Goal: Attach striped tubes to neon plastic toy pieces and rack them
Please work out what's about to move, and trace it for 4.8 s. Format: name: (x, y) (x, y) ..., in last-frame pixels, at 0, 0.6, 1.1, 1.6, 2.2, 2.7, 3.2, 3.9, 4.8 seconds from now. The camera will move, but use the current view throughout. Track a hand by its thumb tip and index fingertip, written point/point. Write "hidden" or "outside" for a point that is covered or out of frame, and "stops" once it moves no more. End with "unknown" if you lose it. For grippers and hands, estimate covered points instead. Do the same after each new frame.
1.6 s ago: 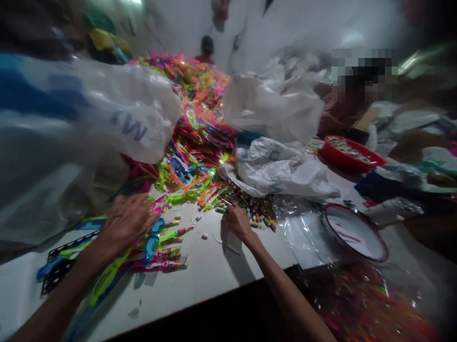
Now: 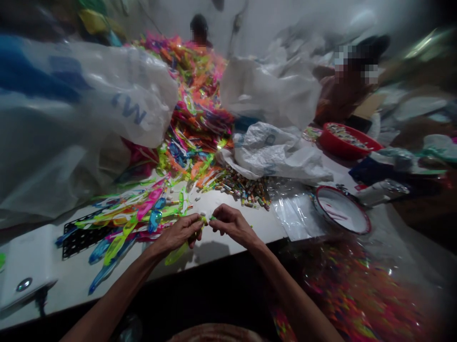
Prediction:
small striped tube: (212, 219) (210, 224) (207, 237) hidden hidden hidden hidden hidden hidden
neon green plastic toy piece: hidden hidden hidden hidden (186, 185) (187, 245) (188, 240) hidden hidden
small striped tube: hidden hidden hidden hidden (224, 183) (215, 206) (216, 210) hidden hidden
left hand: (206, 222)/(203, 232) (205, 231)/(205, 238) (207, 236)/(199, 252) (185, 193)/(178, 198) (195, 189)/(196, 185) (213, 216)/(213, 221) (212, 218)/(211, 225) (176, 198)/(171, 198) (217, 201)/(221, 198)
right hand: (211, 223)/(211, 218) (216, 225)/(209, 221) (209, 240)/(203, 235) unknown

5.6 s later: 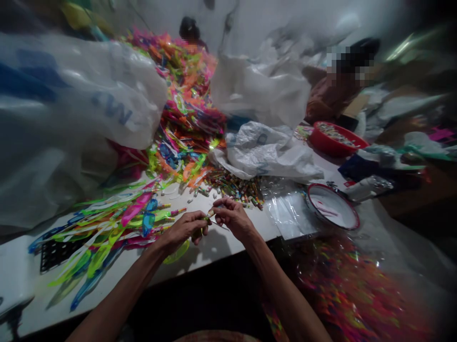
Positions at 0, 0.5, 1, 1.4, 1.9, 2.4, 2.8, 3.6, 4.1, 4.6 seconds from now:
neon yellow plastic toy piece: (179, 250) (172, 236) hidden hidden hidden hidden hidden hidden hidden hidden
small striped tube: (211, 214) (199, 220) hidden hidden hidden hidden hidden hidden hidden hidden
neon orange plastic toy piece: hidden hidden hidden hidden (191, 247) (185, 249) (186, 238) (103, 220) stops
small striped tube: hidden hidden hidden (224, 195) (220, 208) (218, 211) (212, 217) hidden hidden hidden
neon orange plastic toy piece: hidden hidden hidden hidden hidden hidden hidden hidden (172, 189) (168, 241)
small striped tube: hidden hidden hidden hidden hidden hidden hidden hidden (209, 185) (201, 212)
left hand: (209, 223)/(209, 228) (195, 224)/(188, 238) (208, 175)/(208, 174) (209, 174)/(210, 172) (213, 225)/(217, 221) (209, 230)/(213, 228) (211, 216)/(207, 231) (201, 162)/(197, 160) (188, 179)/(186, 186) (198, 216)/(197, 223)
right hand: (215, 209)/(216, 205) (200, 219)/(200, 216) (202, 197)/(196, 192) (219, 199)/(221, 202) (223, 202)/(224, 199) (223, 207)/(223, 203) (215, 213)/(215, 211) (204, 199)/(201, 198) (210, 189)/(208, 189) (204, 211)/(200, 211)

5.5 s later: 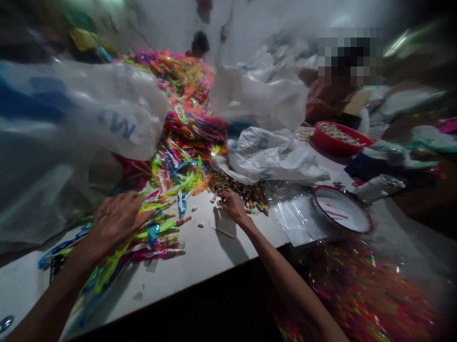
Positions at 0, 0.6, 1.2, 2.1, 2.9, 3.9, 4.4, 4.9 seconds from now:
neon orange plastic toy piece: (138, 219) (112, 236) (112, 236) (112, 236) (112, 236) (112, 236) (112, 236) hidden
blue plastic toy piece: (181, 202) (178, 198) (186, 239) (179, 252) hidden hidden hidden hidden
small striped tube: (216, 199) (211, 193) (216, 211) (211, 228) hidden hidden hidden hidden
neon yellow plastic toy piece: hidden hidden (205, 205) (205, 205) (205, 205) (193, 246) (187, 266) (200, 253)
small striped tube: hidden hidden hidden hidden (230, 203) (228, 218) (219, 229) (220, 238)
left hand: (157, 211)/(152, 205) (188, 189)/(187, 190) (210, 217)/(209, 221) (207, 233)/(210, 236) (162, 212)/(159, 205) (213, 223)/(217, 223) (213, 239)/(215, 245) (219, 240)/(214, 252)
right hand: (219, 203)/(215, 201) (213, 198)/(212, 198) (219, 208)/(215, 211) (216, 228)/(210, 224) (232, 205)/(231, 206) (229, 214)/(231, 211) (223, 221)/(225, 224) (223, 229)/(226, 234)

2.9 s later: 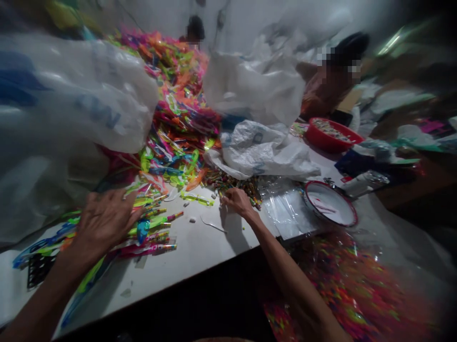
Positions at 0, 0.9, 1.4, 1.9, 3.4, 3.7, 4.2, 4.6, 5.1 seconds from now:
neon yellow plastic toy piece: (198, 199) (182, 242) (174, 263) (188, 249) (154, 259) (117, 233) hidden hidden hidden
small striped tube: (222, 198) (218, 213) (209, 224) (210, 234) (188, 237) (167, 215) hidden hidden hidden
neon orange plastic toy piece: hidden hidden hidden hidden hidden hidden hidden (183, 189) (172, 259)
small striped tube: hidden hidden hidden hidden (220, 202) (220, 202) (225, 201) (218, 196) (199, 212)
left hand: (150, 207)/(147, 201) (204, 219)/(208, 218) (203, 235)/(205, 240) (209, 235)/(204, 247) (188, 239)/(185, 254) (147, 230)/(141, 233) unknown
right hand: (223, 199)/(223, 200) (220, 209)/(222, 206) (214, 217)/(215, 219) (213, 224)/(216, 229) (188, 229)/(194, 237) (194, 219)/(195, 217) (237, 199)/(235, 197) (223, 201)/(221, 204) (200, 211)/(202, 201)

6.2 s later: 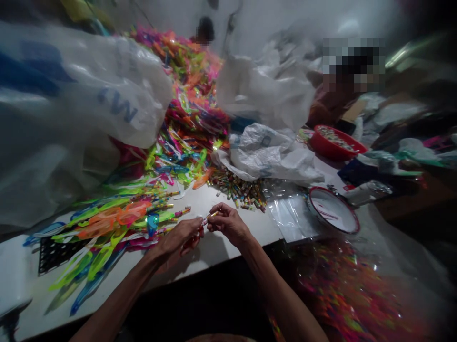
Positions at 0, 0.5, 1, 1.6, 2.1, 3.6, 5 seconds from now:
neon orange plastic toy piece: (175, 253) (100, 230) (87, 211) (87, 211) (87, 211) hidden hidden
neon orange plastic toy piece: (201, 180) (201, 180) (200, 202) (198, 245) (191, 259) (93, 227) (93, 227)
small striped tube: hidden hidden (228, 200) (222, 210) (223, 219) hidden hidden
small striped tube: hidden hidden hidden hidden hidden (242, 205) (224, 227)
left hand: (203, 222)/(202, 237) (154, 206)/(144, 210) unknown
right hand: (210, 219)/(213, 213) (229, 204)/(228, 200) (232, 203)/(230, 199) (228, 209)/(224, 208) (228, 215)/(227, 218) (243, 206)/(241, 206) (223, 223)/(221, 220)

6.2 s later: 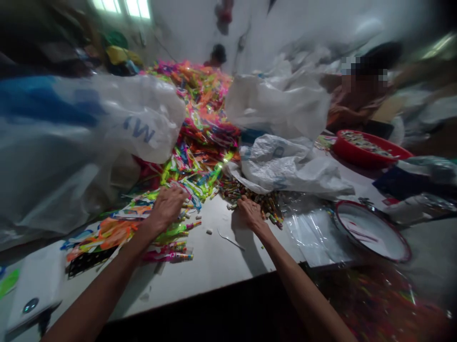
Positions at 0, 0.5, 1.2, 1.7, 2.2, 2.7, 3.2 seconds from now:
blue plastic toy piece: hidden (210, 192) (195, 264) (189, 271) (187, 271) (192, 270) hidden
small striped tube: hidden (237, 203) (224, 228) (221, 234) (221, 240) (215, 251) hidden
right hand: (241, 207)/(238, 208) (240, 209)/(236, 208) (233, 227)/(226, 226) (230, 232)/(223, 228) (229, 240)/(222, 235) (225, 255)/(216, 247) (238, 198)/(235, 195)

